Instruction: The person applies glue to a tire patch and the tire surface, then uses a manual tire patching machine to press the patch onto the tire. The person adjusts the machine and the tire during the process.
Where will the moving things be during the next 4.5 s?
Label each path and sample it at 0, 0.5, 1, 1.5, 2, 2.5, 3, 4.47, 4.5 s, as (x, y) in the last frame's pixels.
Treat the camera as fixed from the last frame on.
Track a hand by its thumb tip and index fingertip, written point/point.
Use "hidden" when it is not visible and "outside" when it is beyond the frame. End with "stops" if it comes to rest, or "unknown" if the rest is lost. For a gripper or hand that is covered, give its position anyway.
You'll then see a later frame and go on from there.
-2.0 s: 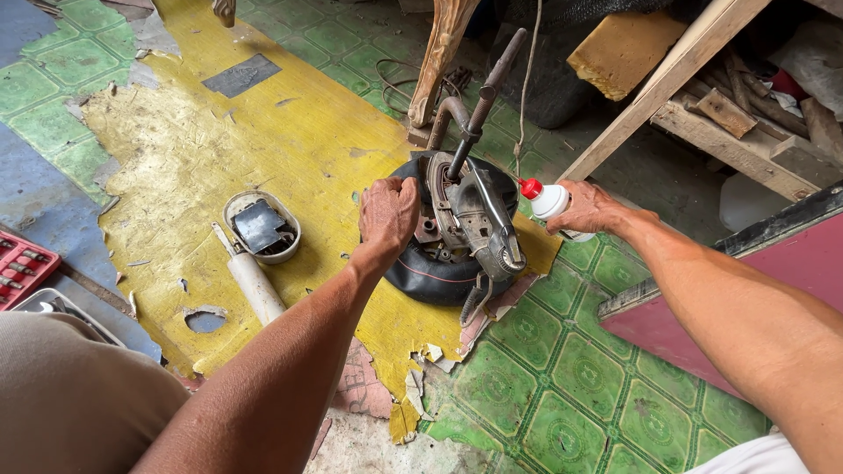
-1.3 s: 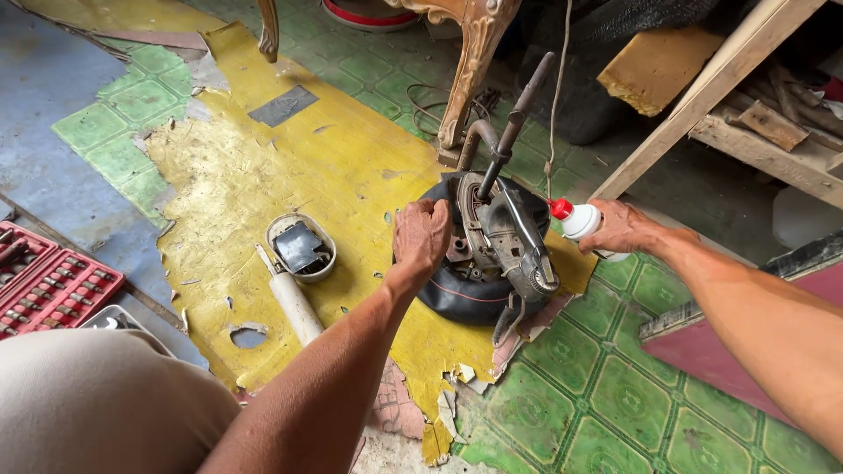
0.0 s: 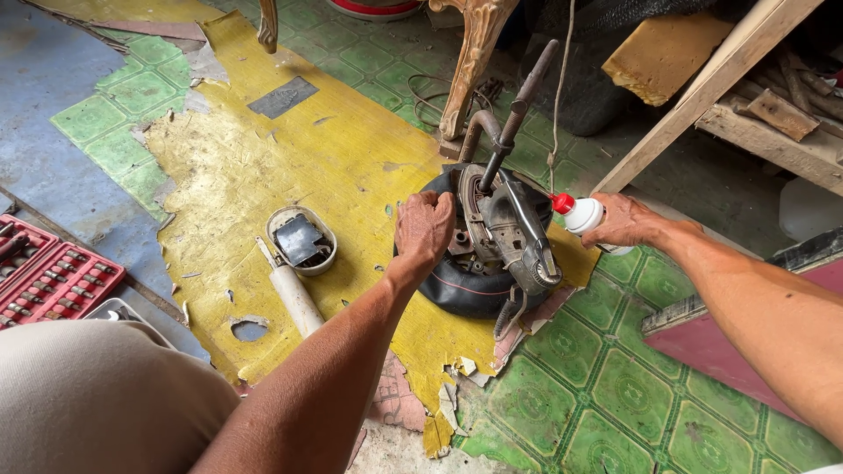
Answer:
white squeeze bottle with red cap: (591, 220) (591, 220) (591, 221) (592, 220) (593, 220) (594, 220) (592, 211) (591, 195) (590, 195)
right hand: (581, 249)/(583, 218) (581, 249)/(582, 216) (581, 249)/(581, 216) (582, 248)/(583, 219) (583, 248)/(583, 217) (584, 246)/(583, 213) (580, 241)/(584, 207) (591, 229)/(589, 196) (590, 230)/(587, 196)

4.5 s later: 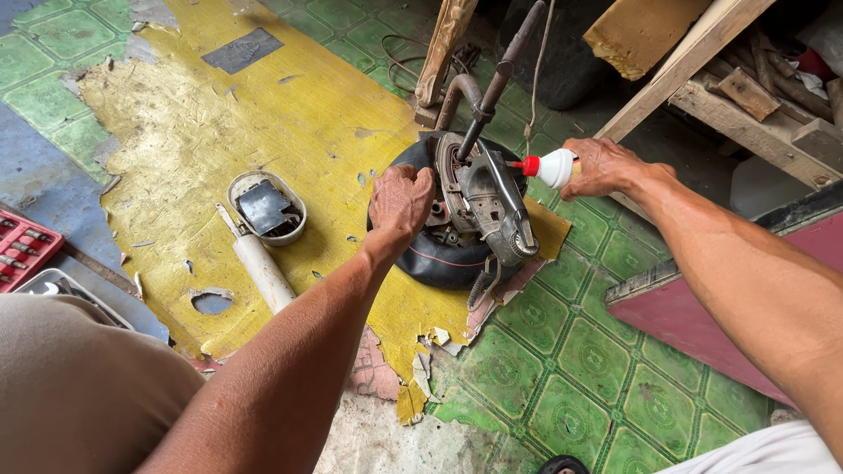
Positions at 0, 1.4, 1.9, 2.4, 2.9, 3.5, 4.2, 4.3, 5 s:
white squeeze bottle with red cap: (566, 169) (576, 196) (580, 205) (584, 212) stops
left hand: (423, 174)/(417, 198) (424, 173)/(418, 199) (426, 173)/(420, 200) (426, 172)/(419, 199) (420, 170)/(412, 197) (427, 163)/(426, 186) (424, 159)/(423, 172) (427, 155)/(425, 172) (420, 137)/(423, 175)
right hand: (564, 203)/(563, 170) (559, 213)/(575, 184) (563, 218)/(584, 200) (575, 219)/(590, 201) (569, 203)/(586, 198) (543, 194)/(547, 212) (529, 108)/(531, 117) (527, 101)/(530, 111) (532, 96)/(533, 109)

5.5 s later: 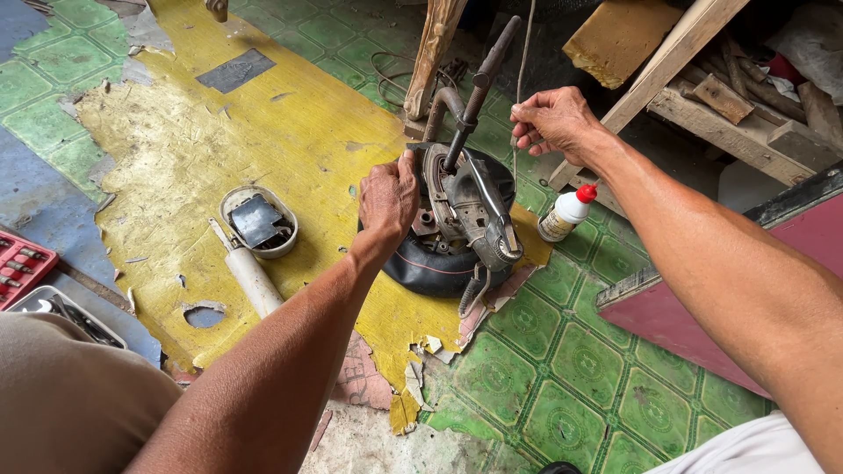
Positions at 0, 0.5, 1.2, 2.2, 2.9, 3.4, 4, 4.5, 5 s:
left hand: (407, 149)/(412, 188) (407, 150)/(413, 186) (407, 147)/(406, 177) (406, 148)/(410, 180) (411, 154)/(408, 183) (449, 122)/(417, 112) (493, 83)/(475, 70) (477, 82)/(475, 68) (479, 82)/(475, 68)
right hand: (513, 107)/(514, 119) (512, 108)/(512, 118) (511, 107)/(512, 118) (514, 112)/(516, 118) (506, 89)/(506, 103) (519, 34)/(503, 67) (504, 38)/(505, 58) (501, 36)/(501, 49) (504, 38)/(519, 21)

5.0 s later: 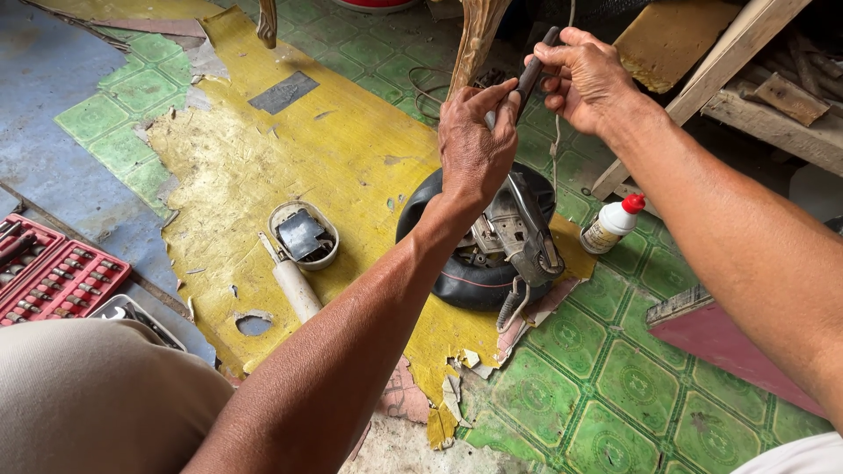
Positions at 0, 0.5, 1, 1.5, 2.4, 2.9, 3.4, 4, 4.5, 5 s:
right hand: (543, 51)/(558, 32) (540, 52)/(544, 51) (541, 51)/(542, 57) (539, 51)/(540, 57) stops

